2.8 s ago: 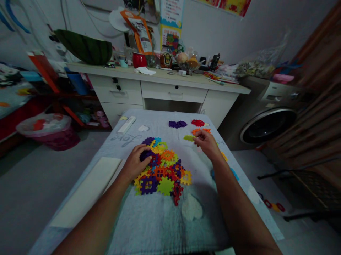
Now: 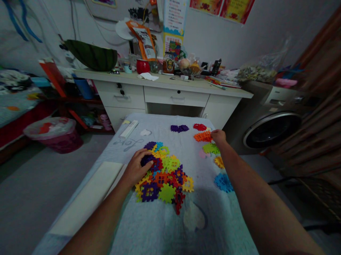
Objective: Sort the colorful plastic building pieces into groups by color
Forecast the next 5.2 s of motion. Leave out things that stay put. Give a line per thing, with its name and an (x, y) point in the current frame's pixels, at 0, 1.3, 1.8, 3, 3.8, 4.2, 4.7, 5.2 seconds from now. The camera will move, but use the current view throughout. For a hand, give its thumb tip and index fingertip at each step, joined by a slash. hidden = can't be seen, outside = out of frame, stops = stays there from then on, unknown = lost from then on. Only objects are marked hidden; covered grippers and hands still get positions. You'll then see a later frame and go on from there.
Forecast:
lime green gear piece: (173, 162) (175, 158) (217, 142) (217, 149) hidden hidden hidden hidden
purple triangle piece: (179, 172) (179, 172) (179, 172) (181, 171) (180, 139) (179, 128) hidden hidden
right hand: (210, 134)/(210, 134) (179, 157)/(179, 155) (221, 143)/(223, 141) (185, 173)/(177, 168) (180, 141)/(183, 139) (179, 131)/(181, 127) (177, 135)/(177, 134) (154, 151)/(150, 144)

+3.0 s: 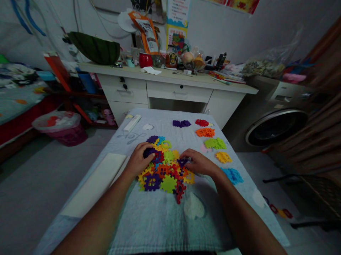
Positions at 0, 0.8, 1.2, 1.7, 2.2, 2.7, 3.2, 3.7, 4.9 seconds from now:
purple triangle piece: (183, 161) (183, 133) (182, 123) hidden hidden hidden hidden hidden hidden
solid purple square piece: (153, 140) (153, 140) (153, 140) (153, 140) (151, 139) (159, 135) (175, 121) (176, 121) hidden
left hand: (154, 153)/(153, 147) (154, 152)/(153, 147) (153, 152)/(153, 147) (153, 152)/(153, 146) (153, 153)/(153, 146) (154, 153)/(154, 146) (154, 153)/(154, 146) (154, 153)/(154, 146) (143, 145)/(147, 142)
right hand: (186, 166)/(179, 160) (182, 136)/(185, 133) (181, 126)/(183, 122) (179, 130)/(179, 128) (156, 145)/(152, 138) (164, 137)/(161, 134) (177, 125)/(178, 120) unknown

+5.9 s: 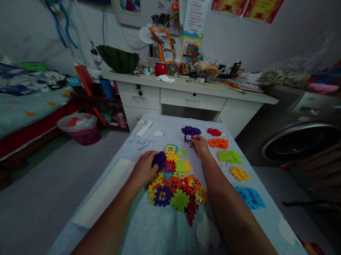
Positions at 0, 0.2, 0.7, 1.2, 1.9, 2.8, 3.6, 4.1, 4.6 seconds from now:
purple open frame piece: (161, 157) (164, 155) (166, 154) (165, 154) (177, 139) hidden (187, 131) hidden hidden
purple open frame piece: hidden hidden hidden hidden (162, 158) (162, 157) (162, 156) (187, 137) (189, 133)
right hand: (190, 139)/(193, 138) (191, 138)/(194, 134) (192, 142)/(193, 133) (171, 155)/(166, 147) (182, 139)/(180, 140) unknown

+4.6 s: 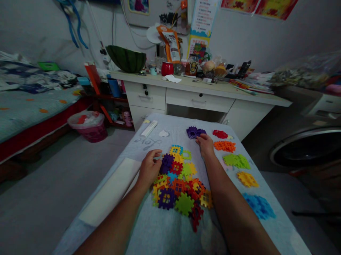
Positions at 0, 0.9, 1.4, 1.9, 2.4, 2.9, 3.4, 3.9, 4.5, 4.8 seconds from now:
purple triangle piece: (168, 160) (168, 162) (172, 152) (208, 141) (242, 168) (202, 134) (199, 133) hidden hidden hidden
left hand: (160, 160)/(162, 152) (155, 159)/(159, 151) (158, 160)/(162, 153) (164, 164)/(168, 158) (166, 165)/(168, 159) (165, 164)/(168, 159) (162, 163)/(167, 156) (158, 161)/(163, 153) stops
right hand: (197, 137)/(201, 135) (172, 165)/(163, 162) (176, 157)/(172, 151) (212, 148)/(211, 140) (244, 174)/(242, 166) (203, 139)/(205, 136) (202, 136)/(201, 132) (177, 162)/(169, 154) (174, 166)/(169, 160) (172, 171)/(167, 164)

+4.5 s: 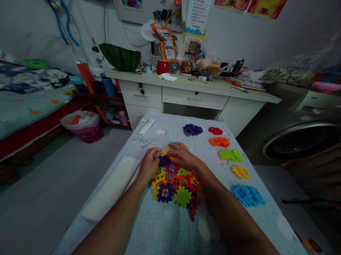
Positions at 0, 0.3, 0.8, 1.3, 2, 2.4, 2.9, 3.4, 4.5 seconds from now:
solid purple square piece: (165, 160) (165, 161) (175, 148) (194, 131) (193, 132) hidden hidden hidden hidden
yellow window piece: (173, 147) (173, 147) (173, 147) (173, 147) (173, 147) (172, 148) (174, 146) (236, 160) (246, 174)
right hand: (172, 162)/(166, 157) (170, 167)/(165, 161) (181, 147)/(179, 147) (196, 133)/(197, 133) (175, 150)/(173, 142) (175, 152)/(173, 144) (178, 152)/(176, 142) (234, 164)/(228, 155) (189, 157)/(184, 150)

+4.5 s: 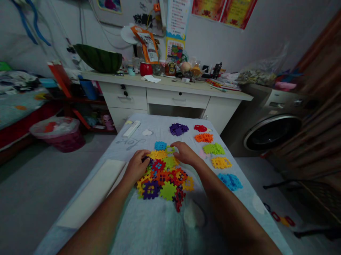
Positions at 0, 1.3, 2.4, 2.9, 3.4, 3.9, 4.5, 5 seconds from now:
blue square piece: (160, 145) (223, 179) hidden hidden hidden hidden hidden hidden
blue square piece: hidden (161, 146) (159, 145) (167, 143) (185, 156) (207, 160) (234, 180) hidden
right hand: (174, 154)/(169, 148) (221, 173)/(219, 176) (158, 149)/(159, 142) (171, 141)/(168, 139) (187, 161)/(185, 153) (207, 167)/(203, 154) (236, 188)/(227, 172) (213, 175)/(207, 163)

